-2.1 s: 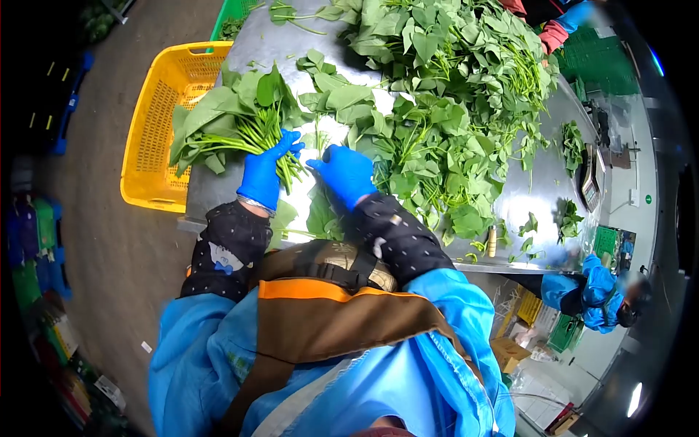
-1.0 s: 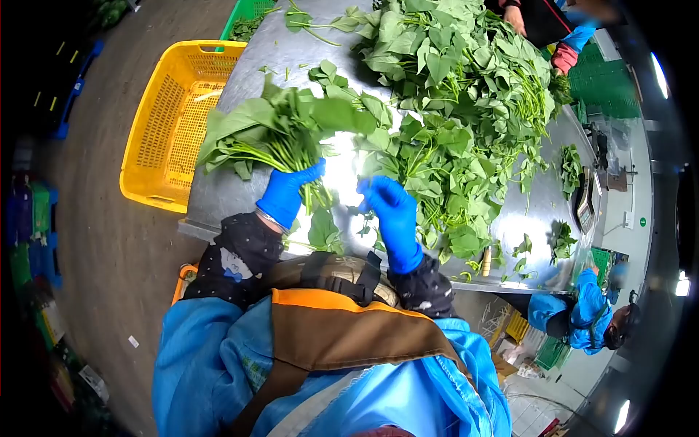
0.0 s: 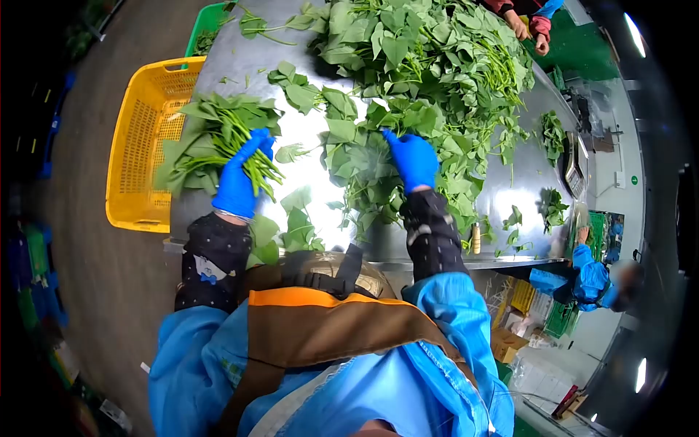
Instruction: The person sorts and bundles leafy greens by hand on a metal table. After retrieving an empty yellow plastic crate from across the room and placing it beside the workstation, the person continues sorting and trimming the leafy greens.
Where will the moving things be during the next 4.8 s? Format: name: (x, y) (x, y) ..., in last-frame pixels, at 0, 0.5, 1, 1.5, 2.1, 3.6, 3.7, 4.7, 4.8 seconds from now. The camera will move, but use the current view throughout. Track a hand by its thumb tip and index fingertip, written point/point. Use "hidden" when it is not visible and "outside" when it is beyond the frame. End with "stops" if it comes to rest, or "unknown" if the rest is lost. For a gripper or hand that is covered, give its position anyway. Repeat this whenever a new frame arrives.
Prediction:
large bunch of leafy greens: (218, 140) (255, 134) (268, 133) (240, 133) (205, 130) (278, 138) (278, 142) (477, 193) (499, 199)
left hand: (252, 142)/(261, 132) (310, 162)/(314, 151) (318, 173)/(316, 157) (279, 149)/(288, 140) (256, 142)/(252, 131) (313, 167)/(322, 158) (313, 166)/(322, 157) (480, 241)/(476, 232) (503, 254)/(498, 240)
right hand: (390, 140)/(399, 152) (383, 155)/(373, 160) (339, 186)/(331, 181) (371, 172)/(362, 147) (318, 222)/(314, 208) (333, 211)/(338, 189) (334, 211)/(336, 195) (453, 244)/(451, 233) (478, 245)/(475, 233)

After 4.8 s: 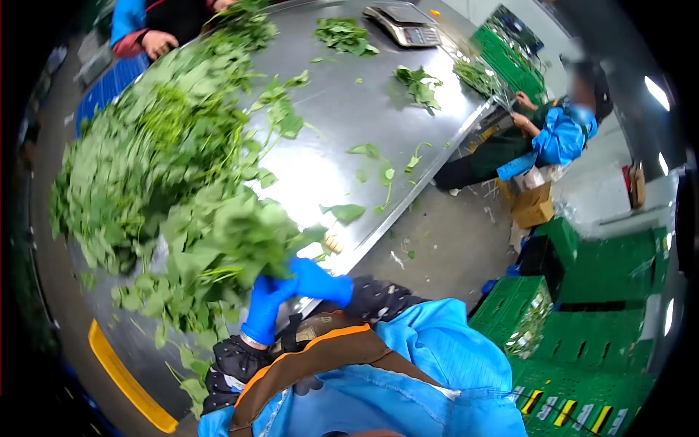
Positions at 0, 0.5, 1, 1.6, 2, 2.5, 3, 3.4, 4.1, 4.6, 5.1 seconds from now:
large bunch of leafy greens: (240, 238) (356, 158) (383, 99) (391, 102) stops
small bunch of leafy greens: hidden hidden hidden hidden hidden hidden hidden hidden (152, 281) (154, 289) (190, 321)
loose clump of leafy greens: (213, 260) (213, 260) (213, 260) (213, 260) (213, 260) (147, 273) (166, 313) stops
left hand: (290, 284)/(285, 266) (317, 233)/(319, 228) (306, 232)/(305, 229) (292, 262)/(291, 259) (236, 287)/(197, 296) (179, 318)/(173, 310) (167, 345)/(154, 341) (146, 344)/(144, 342) (178, 327)/(178, 322) (180, 321)/(179, 319) (173, 333)/(174, 328)
right hand: (284, 283)/(278, 271) (374, 188)/(367, 188) (404, 121)/(406, 112) (418, 139)/(422, 129) (395, 167)/(392, 157) (393, 179)/(390, 168) (254, 257)/(241, 251) (204, 345)/(195, 345) (179, 312)/(191, 312) (176, 278)/(156, 279) (203, 308)/(202, 301)

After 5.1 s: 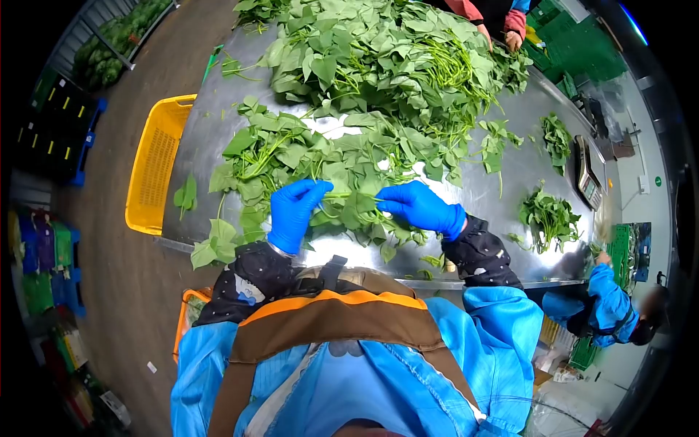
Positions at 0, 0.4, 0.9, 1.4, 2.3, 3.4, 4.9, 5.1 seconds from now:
small bunch of leafy greens: (355, 202) (423, 214) (439, 229) (413, 241) (418, 227) (415, 255) (361, 161) (364, 160)
left hand: (327, 192)/(330, 189) (262, 187)/(266, 189) (414, 222)/(420, 196) (370, 220)/(371, 216) (334, 227)/(330, 206) (341, 231)/(341, 224) (339, 187)/(339, 195) (336, 185)/(338, 193)
right hand: (382, 208)/(379, 201) (442, 210)/(438, 207) (442, 214)/(430, 215) (431, 220)/(428, 224) (434, 214)/(433, 211) (420, 224)/(417, 224) (343, 203)/(338, 202) (355, 193)/(349, 197)

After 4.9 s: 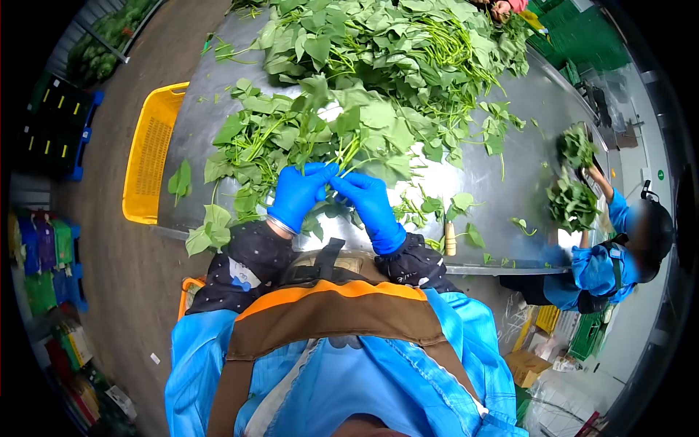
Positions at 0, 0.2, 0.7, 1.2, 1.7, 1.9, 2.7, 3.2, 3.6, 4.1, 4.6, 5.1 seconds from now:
small bunch of leafy greens: (355, 140) (358, 138) (385, 126) (304, 128) (260, 129) (260, 108) (157, 169) (154, 161) (206, 114) (218, 127) (233, 134) (232, 141)
left hand: (332, 166)/(332, 176) (329, 165)/(332, 173) (242, 153)/(264, 138) (333, 159)/(360, 154) (288, 132)/(317, 127) (287, 126)/(308, 134) (200, 168)/(226, 193) (187, 164)/(199, 156) (256, 143)/(257, 134) (252, 136)/(267, 131) (254, 145)/(272, 134) (268, 156)/(282, 148)
right hand: (336, 183)/(332, 182) (349, 173)/(343, 177) (378, 169)/(368, 164) (343, 204)/(338, 204) (327, 203)/(321, 204) (327, 198)/(322, 217) (389, 174)/(387, 180) (265, 130)/(265, 144) (254, 123)/(259, 131) (315, 188)/(310, 190) (316, 220)/(319, 224) (297, 200)/(298, 191)

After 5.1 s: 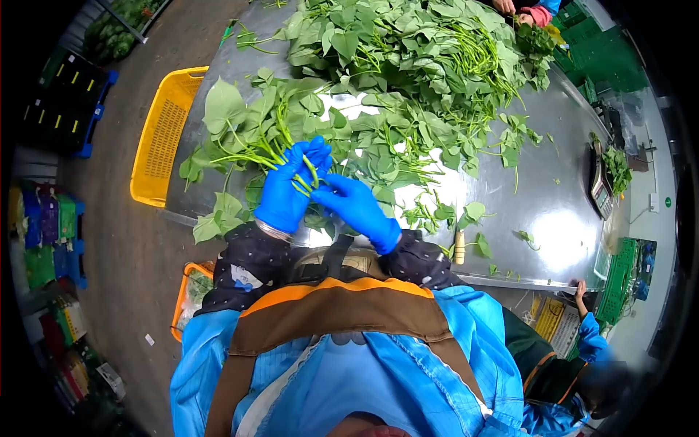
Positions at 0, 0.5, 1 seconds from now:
small bunch of leafy greens: (253, 131) (182, 153) (194, 144)
left hand: (290, 150)/(304, 142) (206, 155)/(218, 144) (241, 151)/(252, 136)
right hand: (315, 197)/(316, 187) (313, 183)/(321, 183) (381, 162)/(378, 162)

